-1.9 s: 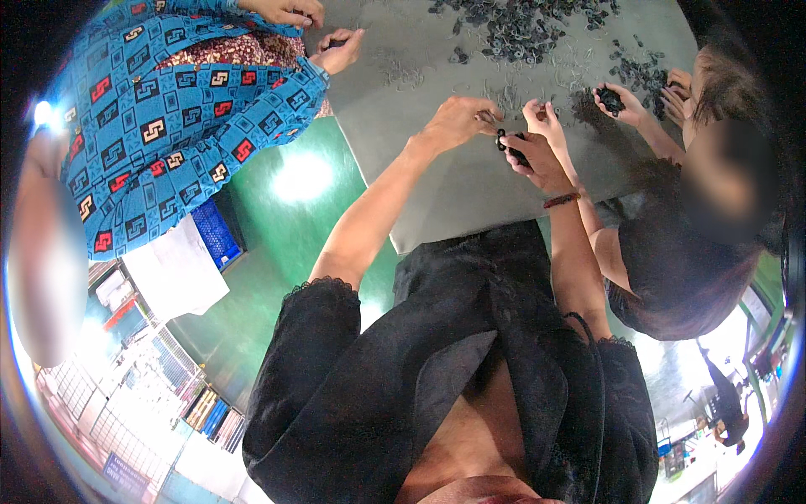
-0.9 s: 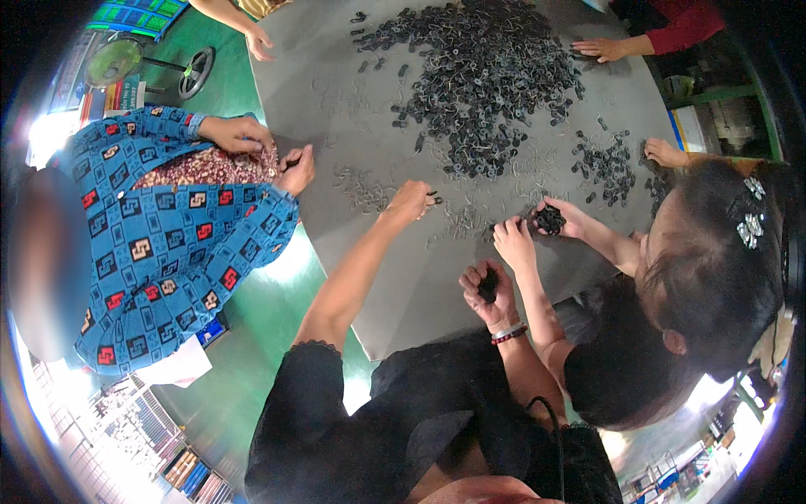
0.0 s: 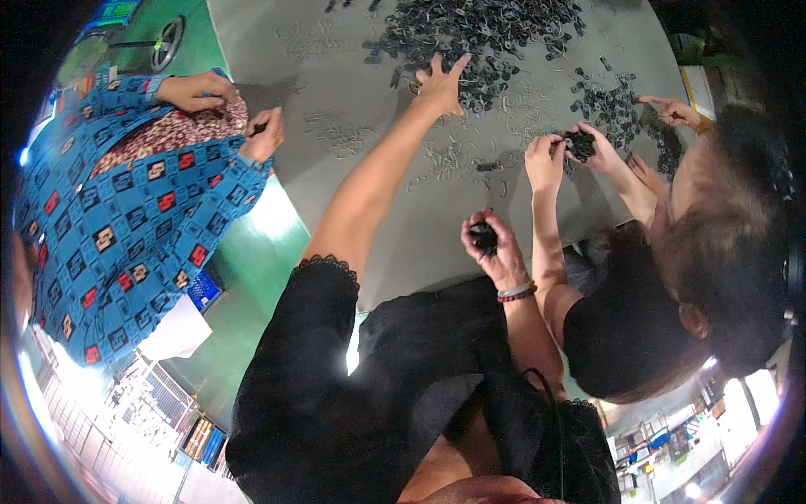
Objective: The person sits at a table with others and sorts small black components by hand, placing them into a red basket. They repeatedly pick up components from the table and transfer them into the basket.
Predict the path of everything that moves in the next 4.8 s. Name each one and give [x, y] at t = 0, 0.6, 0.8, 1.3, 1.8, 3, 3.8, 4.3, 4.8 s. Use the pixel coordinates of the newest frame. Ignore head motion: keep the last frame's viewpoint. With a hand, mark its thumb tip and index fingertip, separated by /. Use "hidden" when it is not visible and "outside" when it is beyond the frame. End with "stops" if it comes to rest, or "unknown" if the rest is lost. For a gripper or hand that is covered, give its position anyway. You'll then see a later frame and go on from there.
red plastic basket: hidden hidden hidden hidden hidden [323, 259] [376, 259] [381, 273] [381, 273]
handful of black components: [482, 237] [473, 231] [471, 230] [476, 218] [474, 255] [519, 217] [432, 247] hidden hidden
clump of black components: [461, 91] [428, 93] [409, 100] [431, 132] [431, 132] [431, 132] hidden hidden hidden
left hand: [459, 112]/[470, 63] [435, 94]/[437, 78] [416, 104]/[423, 77] [413, 129]/[419, 114] [457, 161]/[445, 145] [388, 183]/[369, 167] [489, 291]/[493, 275] [398, 275]/[397, 251] [333, 191]/[329, 179]
right hand: [491, 212]/[479, 220] [473, 204]/[463, 216] [473, 204]/[461, 216] [474, 188]/[476, 208] [466, 226]/[473, 246] [521, 180]/[519, 204] [415, 217]/[421, 246] [433, 162]/[426, 149] [425, 157]/[427, 152]

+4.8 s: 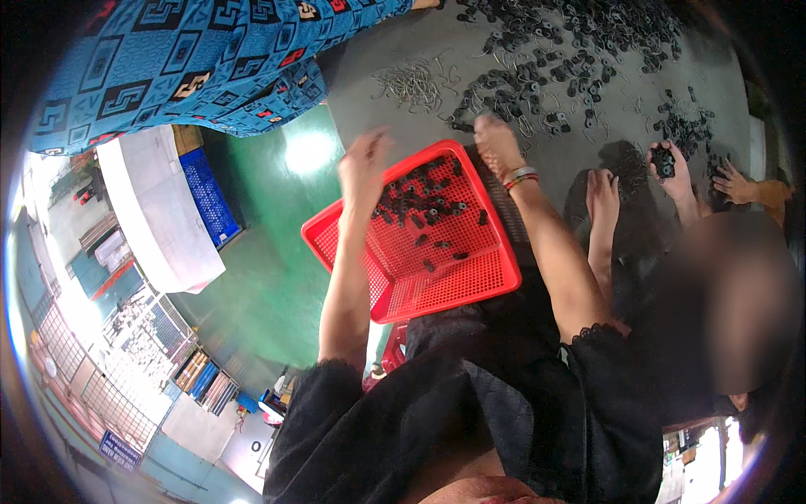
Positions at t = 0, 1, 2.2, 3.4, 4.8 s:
handful of black components: hidden [530, 142] [545, 122] [544, 140] [524, 122]
handful of black components: hidden hidden hidden [480, 97] [469, 115]
left hand: [386, 142]/[382, 130] [465, 85]/[459, 79] [481, 60]/[479, 61] [492, 108]/[482, 96] [469, 126]/[468, 119]
right hand: [478, 131]/[481, 126] [450, 257]/[447, 252] [531, 112]/[539, 123] [525, 137]/[530, 147] [575, 87]/[572, 86]

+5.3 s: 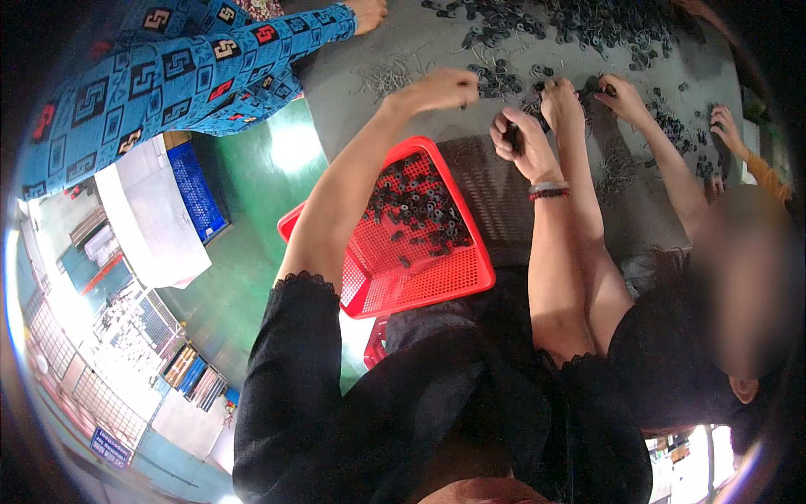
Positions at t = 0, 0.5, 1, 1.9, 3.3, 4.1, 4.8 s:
handful of black components: [511, 135] [510, 119] [531, 138] [548, 124] [578, 181] [505, 260] hidden
handful of black components: [461, 92] [475, 59] [471, 88] [483, 94] [489, 159] hidden hidden
left hand: [469, 98]/[463, 98] [483, 66]/[476, 58] [505, 99]/[485, 92] [515, 80]/[514, 90] [479, 83]/[532, 136] [430, 389]/[430, 387] [351, 336]/[353, 336]
right hand: [507, 110]/[505, 113] [493, 111]/[504, 117] [521, 134]/[522, 134] [538, 121]/[542, 123] [613, 158]/[571, 145] [524, 240]/[494, 239] [483, 269]/[506, 248]

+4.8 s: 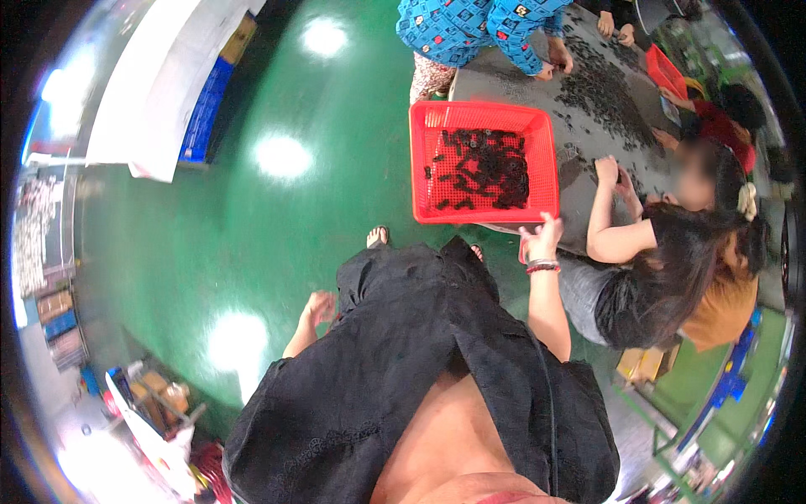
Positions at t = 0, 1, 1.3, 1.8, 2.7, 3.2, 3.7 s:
red plastic basket: [484, 164] [504, 189] [498, 189] [505, 183] stops
small black component: hidden hidden hidden hidden [532, 126] [528, 112] [552, 117]
left hand: [330, 294]/[329, 297] [274, 272]/[275, 273] [277, 149]/[277, 150] [398, 67]/[409, 66] [525, 122]/[529, 120] [529, 111]/[534, 109] [551, 115]/[549, 116]
right hand: [540, 214]/[549, 214] [500, 252]/[502, 252] [511, 245]/[521, 256] [487, 194]/[512, 191] [426, 209]/[435, 202] [459, 178]/[465, 171] [455, 166]/[463, 159]

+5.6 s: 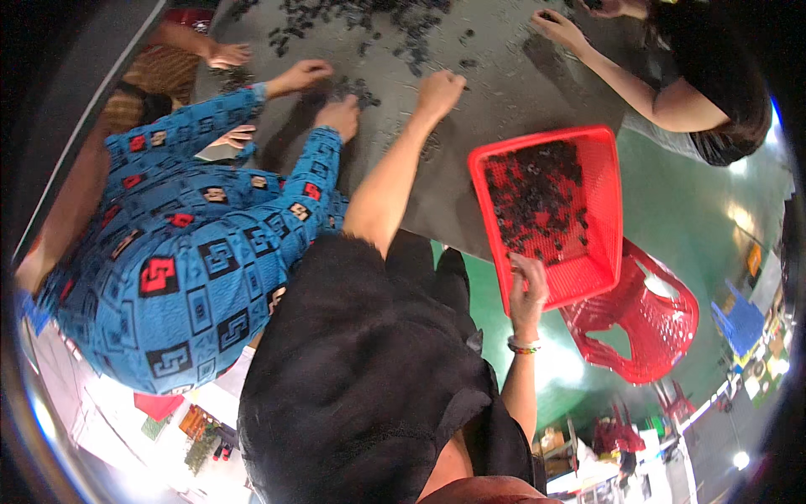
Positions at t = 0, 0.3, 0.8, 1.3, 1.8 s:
left hand: [457, 83]/[450, 87] [534, 117]/[526, 100] [478, 72]/[473, 63] [393, 51]/[395, 56] [419, 51]/[419, 51]
right hand: [518, 272]/[513, 259] [504, 287]/[498, 276] [498, 300]/[493, 292] [495, 301]/[488, 294] [500, 306]/[493, 297]

